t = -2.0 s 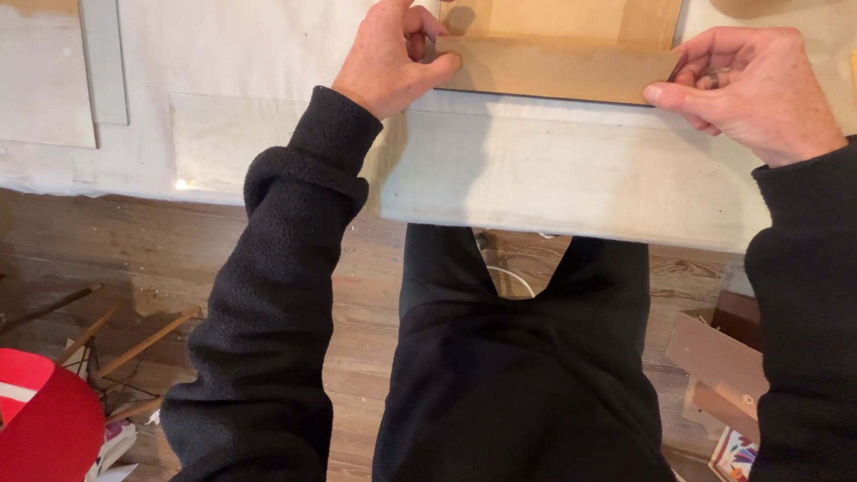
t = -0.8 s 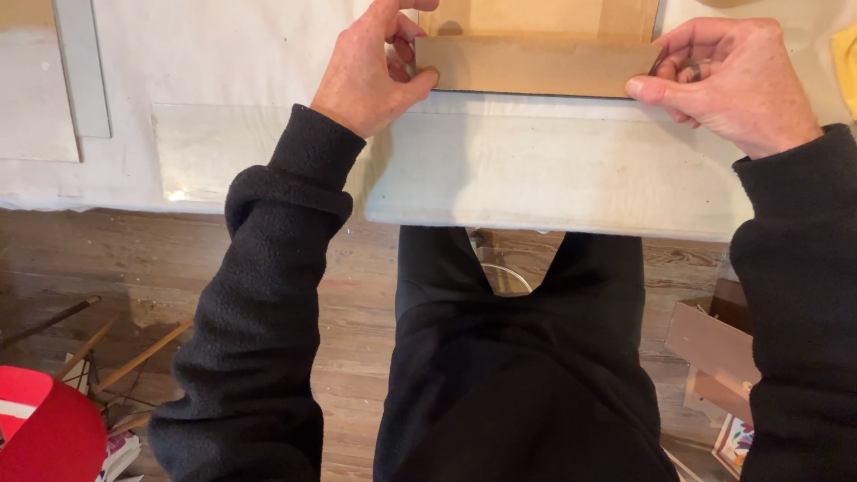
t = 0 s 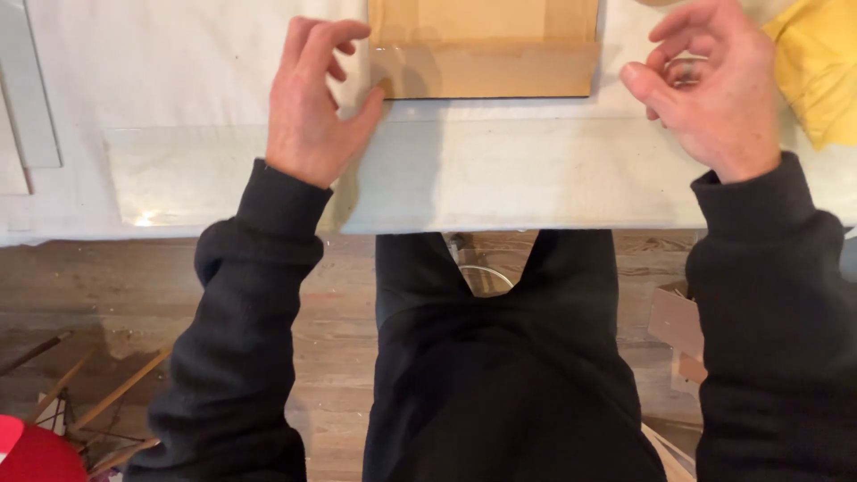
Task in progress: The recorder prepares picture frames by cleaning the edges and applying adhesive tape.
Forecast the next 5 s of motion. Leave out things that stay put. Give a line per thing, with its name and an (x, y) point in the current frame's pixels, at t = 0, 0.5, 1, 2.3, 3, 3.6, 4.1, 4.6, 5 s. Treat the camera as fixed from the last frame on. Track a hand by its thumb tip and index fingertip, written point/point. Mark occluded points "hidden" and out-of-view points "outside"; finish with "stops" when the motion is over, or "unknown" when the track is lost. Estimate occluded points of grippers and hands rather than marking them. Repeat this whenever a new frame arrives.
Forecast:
yellow cloth: (817, 67) (817, 67) (817, 67) (817, 67) (817, 67) (817, 67) (817, 67) (836, 28) (775, 104)
left hand: (373, 92)/(362, 40) (369, 134)/(360, 98) (389, 140)/(374, 95) (354, 200)/(367, 187) (417, 200)/(417, 187) (594, 322)/(607, 299) (606, 306)/(604, 289) (454, 233)/(479, 235) (411, 200)/(414, 180)
right hand: (631, 70)/(657, 40) (586, 131)/(592, 110) (564, 136)/(574, 128) (658, 200)/(646, 184) (604, 215)/(603, 196) (677, 304)/(618, 231) (697, 432)/(673, 343) (841, 64)/outside (820, 81)/(832, 35)

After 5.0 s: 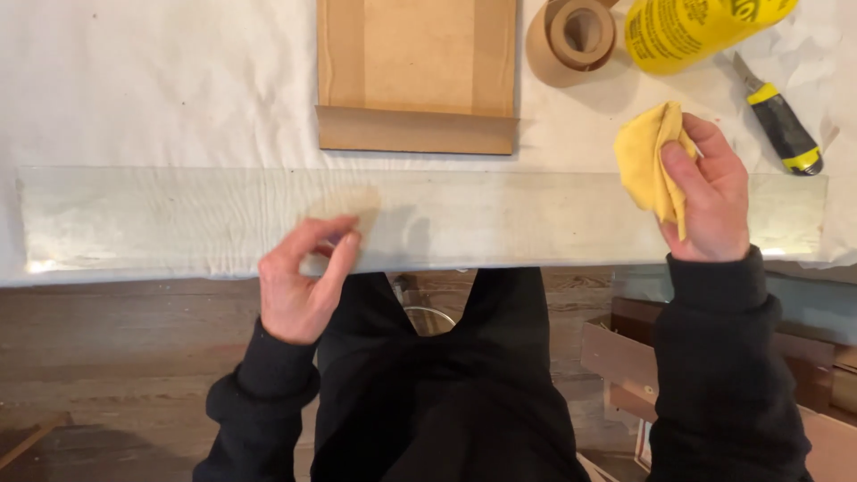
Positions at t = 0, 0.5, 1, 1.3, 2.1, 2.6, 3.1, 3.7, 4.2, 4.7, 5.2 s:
yellow cloth: (655, 161) (525, 133) (396, 120) (441, 116) (536, 125) (460, 113) (388, 129) (385, 128) (523, 130) (536, 130) (420, 118)
left hand: (352, 236)/(354, 217) (353, 157)/(336, 138) (341, 167)/(336, 142) (314, 179)/(302, 155) (344, 186)/(328, 153) (341, 187)/(323, 152) (344, 185)/(327, 153) (355, 188)/(338, 159) (368, 183)/(348, 177) (367, 183)/(350, 163) (363, 188)/(346, 175)
right hand: (675, 146)/(679, 112) (513, 167)/(496, 136) (379, 161)/(354, 129) (405, 158)/(375, 130) (516, 159)/(496, 138) (425, 155)/(402, 133) (371, 164)/(345, 143) (363, 170)/(333, 139) (517, 169)/(486, 142) (540, 160)/(523, 136) (397, 154)/(371, 129)

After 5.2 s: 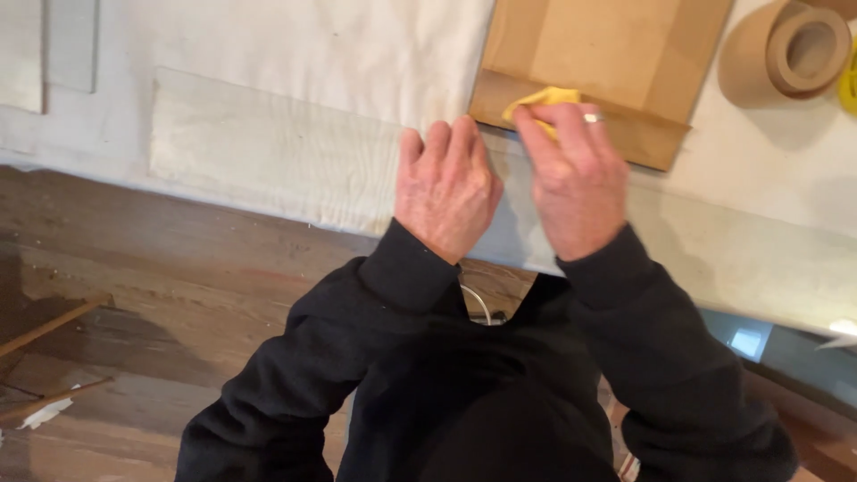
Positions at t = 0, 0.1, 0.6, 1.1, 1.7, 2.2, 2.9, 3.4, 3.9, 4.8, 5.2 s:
yellow cloth: (544, 103) (500, 94) (688, 147) (509, 76) (664, 122) (533, 72) (517, 101) (525, 78) (713, 146) (856, 204) outside
left hand: (484, 171)/(471, 153) (482, 169)/(472, 153) (485, 169)/(478, 166) (480, 167)/(472, 163) (482, 170)/(474, 160) (484, 167)/(476, 166) (479, 178)/(469, 160) (476, 172)/(471, 161) (477, 173)/(472, 176) (465, 143)/(449, 142) (510, 60)/(487, 29)
right hand: (539, 145)/(523, 111) (502, 140)/(487, 101) (671, 183)/(657, 151) (508, 134)/(489, 92) (641, 159)/(621, 122) (505, 122)/(484, 79) (500, 144)/(474, 113) (500, 136)/(475, 90) (693, 197)/(668, 147) (846, 238)/(856, 224) (721, 205)/(773, 155)

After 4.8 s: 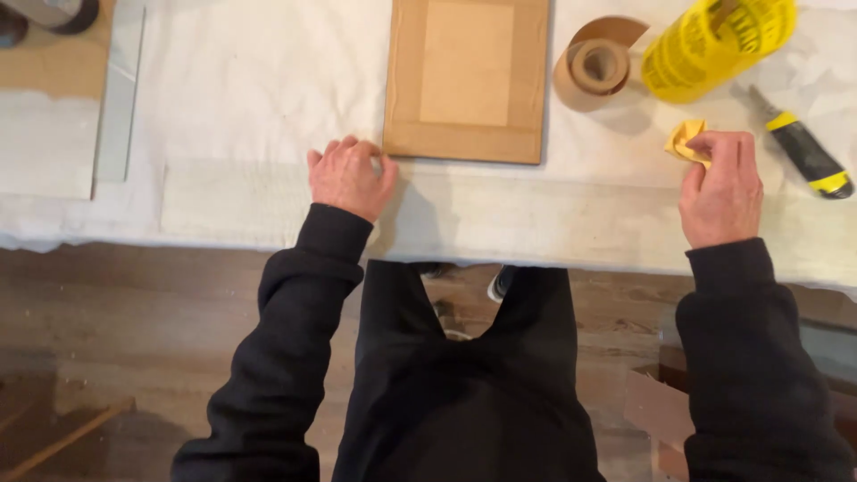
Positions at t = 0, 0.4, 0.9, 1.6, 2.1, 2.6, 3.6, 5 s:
picture frame with brown taped backing: (467, 67) (467, 67) (476, 51) outside outside outside outside outside
yellow cloth: (688, 141) (735, 185) stops
left hand: (385, 158)/(375, 160) (401, 94)/(386, 80) (434, 68)/(395, 36) outside outside outside outside outside
right hand: (697, 169)/(696, 156) (571, 157)/(596, 114) (512, 114)/(547, 80) (698, 6)/outside outside outside outside outside

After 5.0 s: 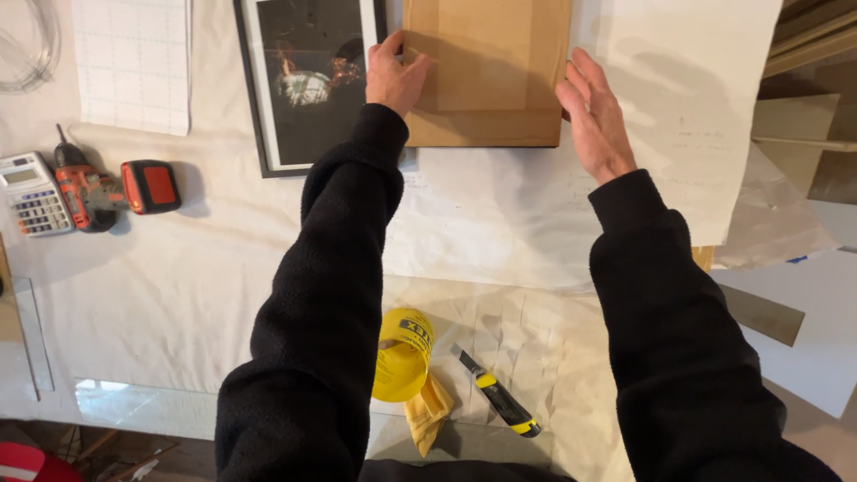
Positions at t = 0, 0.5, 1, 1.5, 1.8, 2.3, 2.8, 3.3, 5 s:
picture frame with brown taped backing: (485, 60) (482, 40) (482, 38) (481, 40) (481, 38) (483, 36) (484, 20) (482, 10) (402, 131)
left hand: (428, 61)/(406, 34) (420, 150)/(386, 72) (408, 143)/(388, 69) (405, 142)/(388, 71) (406, 142)/(389, 70) (407, 139)/(381, 66) (413, 139)/(387, 87) (411, 139)/(385, 87) (545, 206)/(565, 176)
right hand: (560, 87)/(579, 49) (540, 142)/(571, 71) (543, 142)/(566, 80) (541, 141)/(563, 83) (540, 139)/(562, 82) (542, 137)/(563, 79) (544, 133)/(566, 79) (539, 130)/(554, 80) unknown

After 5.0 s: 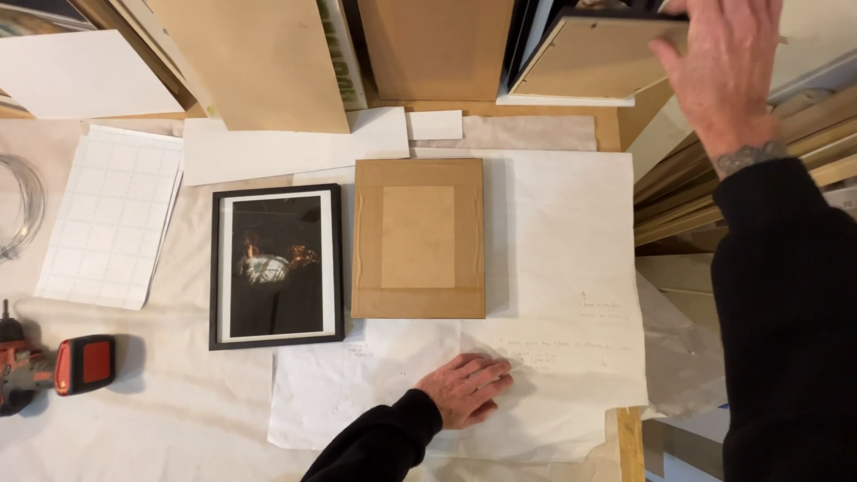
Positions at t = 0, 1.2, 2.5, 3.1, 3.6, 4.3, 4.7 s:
left hand: (493, 406)/(508, 378) outside outside outside outside outside/(508, 433) outside/(515, 442)

